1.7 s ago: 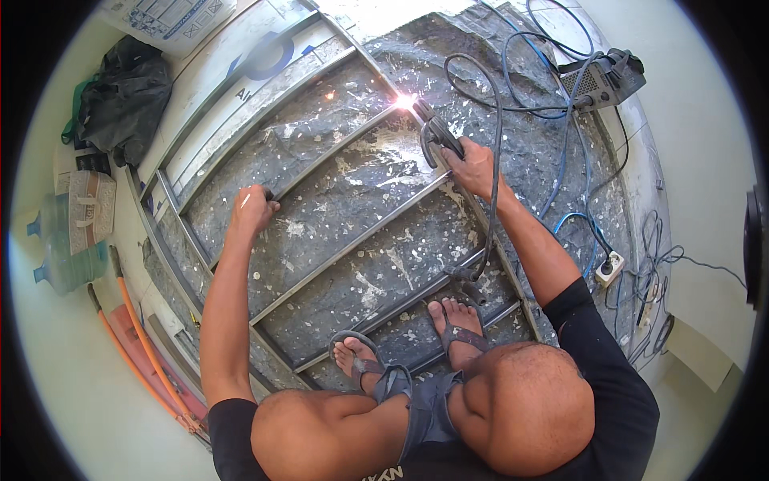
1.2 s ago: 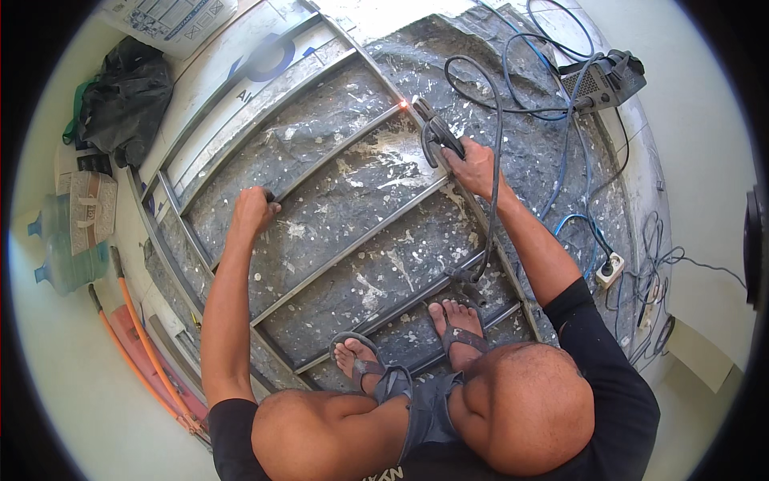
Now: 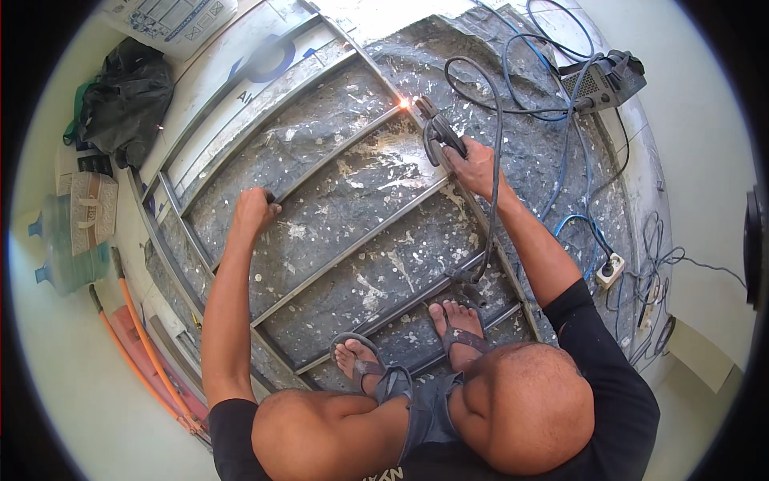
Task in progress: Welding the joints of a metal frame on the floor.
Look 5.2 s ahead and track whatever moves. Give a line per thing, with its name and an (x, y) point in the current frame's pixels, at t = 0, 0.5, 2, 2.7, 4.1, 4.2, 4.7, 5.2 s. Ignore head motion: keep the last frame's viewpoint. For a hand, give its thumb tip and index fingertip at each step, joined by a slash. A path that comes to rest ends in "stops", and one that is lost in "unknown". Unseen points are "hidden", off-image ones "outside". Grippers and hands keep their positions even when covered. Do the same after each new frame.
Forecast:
black welding electrode holder: (441, 127) (437, 132) (439, 133) (439, 129) (437, 130) (436, 130) (466, 147) (584, 200)
right hand: (446, 150)/(459, 153) (442, 152)/(458, 155) (441, 151)/(457, 153) (444, 151)/(459, 155) (443, 151)/(460, 154) (443, 151)/(460, 155) (468, 169)/(482, 170) (574, 216)/(579, 220)

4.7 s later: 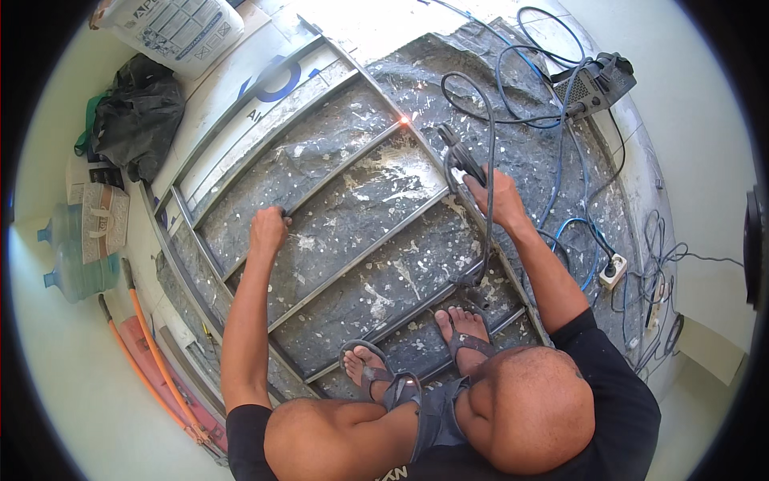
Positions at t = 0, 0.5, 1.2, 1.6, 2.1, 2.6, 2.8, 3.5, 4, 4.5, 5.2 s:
black welding electrode holder: (464, 158) (579, 201) (397, 117) (205, 276) (259, 207) (255, 250) (253, 255) (268, 312) (291, 325) stops
left hand: (288, 220)/(282, 218) (284, 217)/(285, 219) (295, 204)/(299, 205) (298, 204)/(298, 200) (241, 343)/(235, 337) (345, 375)/(333, 368) (352, 373)/(339, 366) (335, 347)/(333, 350) (331, 348)/(331, 352) (336, 397)/(329, 397) (335, 397)/(330, 395)
right hand: (467, 179)/(480, 179) (570, 217)/(576, 221) (432, 179)/(440, 125) (214, 306)/(233, 275) (276, 244)/(289, 202) (273, 286)/(283, 238) (270, 288)/(283, 248) (288, 326)/(285, 306) (308, 337)/(314, 321) stops

